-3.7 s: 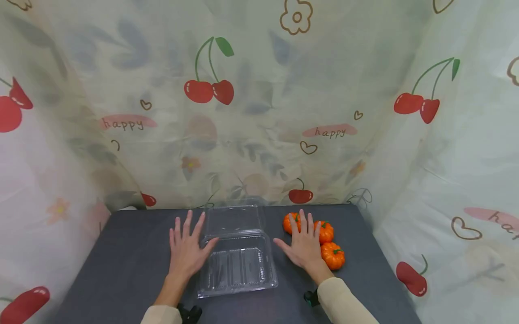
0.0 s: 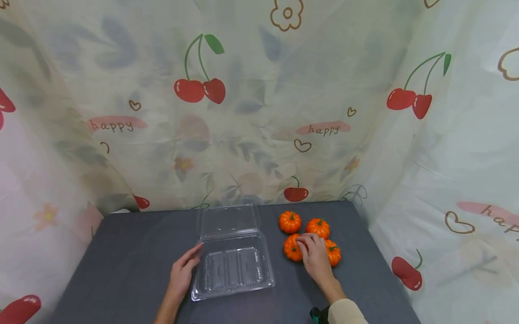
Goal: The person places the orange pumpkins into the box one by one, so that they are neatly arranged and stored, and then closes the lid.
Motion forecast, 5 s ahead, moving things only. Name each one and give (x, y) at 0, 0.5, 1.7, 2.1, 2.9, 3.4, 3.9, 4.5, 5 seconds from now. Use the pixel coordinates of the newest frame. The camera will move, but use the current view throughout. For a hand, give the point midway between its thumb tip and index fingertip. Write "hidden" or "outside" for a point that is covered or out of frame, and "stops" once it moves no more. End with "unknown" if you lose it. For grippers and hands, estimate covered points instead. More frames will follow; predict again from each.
small orange pumpkin: (294, 248) (295, 249) (290, 237) (284, 231) (268, 231) (257, 238) (254, 243) (250, 248) (248, 249)
right hand: (295, 238) (296, 237) (290, 228) (284, 223) (270, 225) (262, 233) (258, 238) (254, 242) (252, 244)

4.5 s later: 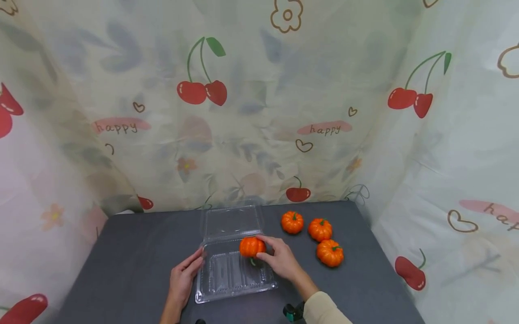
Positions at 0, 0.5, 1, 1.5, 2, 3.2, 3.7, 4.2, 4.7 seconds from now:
right hand: (256, 242) (254, 244) (254, 247) (254, 246) (254, 247) (253, 250) (256, 239) (256, 232) (265, 225)

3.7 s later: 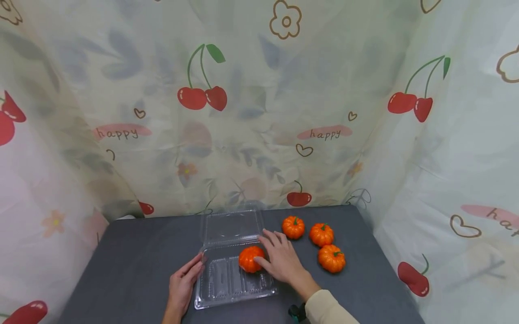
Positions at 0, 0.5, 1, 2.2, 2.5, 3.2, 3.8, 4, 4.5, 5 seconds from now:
right hand: (256, 244) (256, 237) (266, 230) (279, 225) stops

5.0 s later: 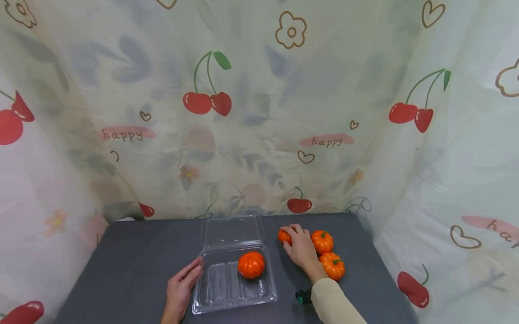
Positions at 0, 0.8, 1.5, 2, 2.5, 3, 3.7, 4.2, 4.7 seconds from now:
small orange pumpkin: (288, 236) (285, 236) (280, 237) (275, 240) (268, 246) (262, 257) (257, 271) (256, 277) (256, 279)
right hand: (281, 232) (278, 233) (275, 233) (273, 235) (267, 240) (261, 251) (257, 264) (256, 267) (255, 271)

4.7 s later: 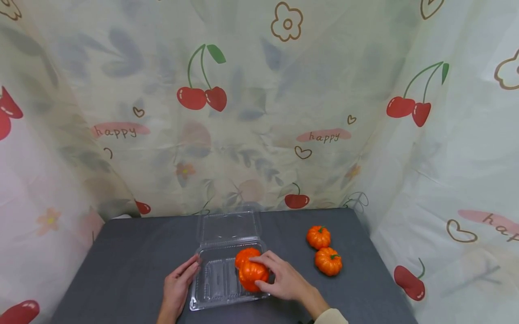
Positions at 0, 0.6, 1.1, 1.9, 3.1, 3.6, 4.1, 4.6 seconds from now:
right hand: (253, 267) (252, 274) (250, 279) (250, 272) (266, 246) (277, 242) (289, 242) (305, 243)

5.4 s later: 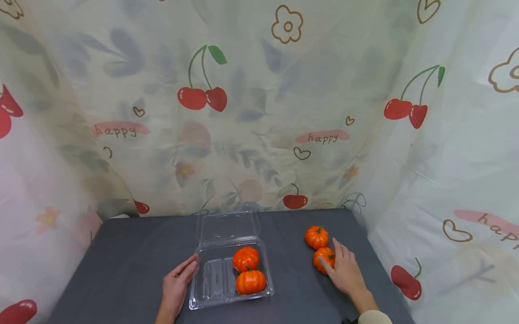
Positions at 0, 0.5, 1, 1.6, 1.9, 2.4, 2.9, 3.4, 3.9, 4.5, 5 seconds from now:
small orange pumpkin: (325, 260) (326, 261) (324, 261) (320, 256) (317, 253) (312, 246) (302, 240) (291, 235) (280, 231) (263, 231) (252, 234)
right hand: (324, 244) (326, 248) (323, 252) (317, 244) (312, 239) (309, 230) (300, 225) (292, 225) (281, 225) (267, 227) (257, 231)

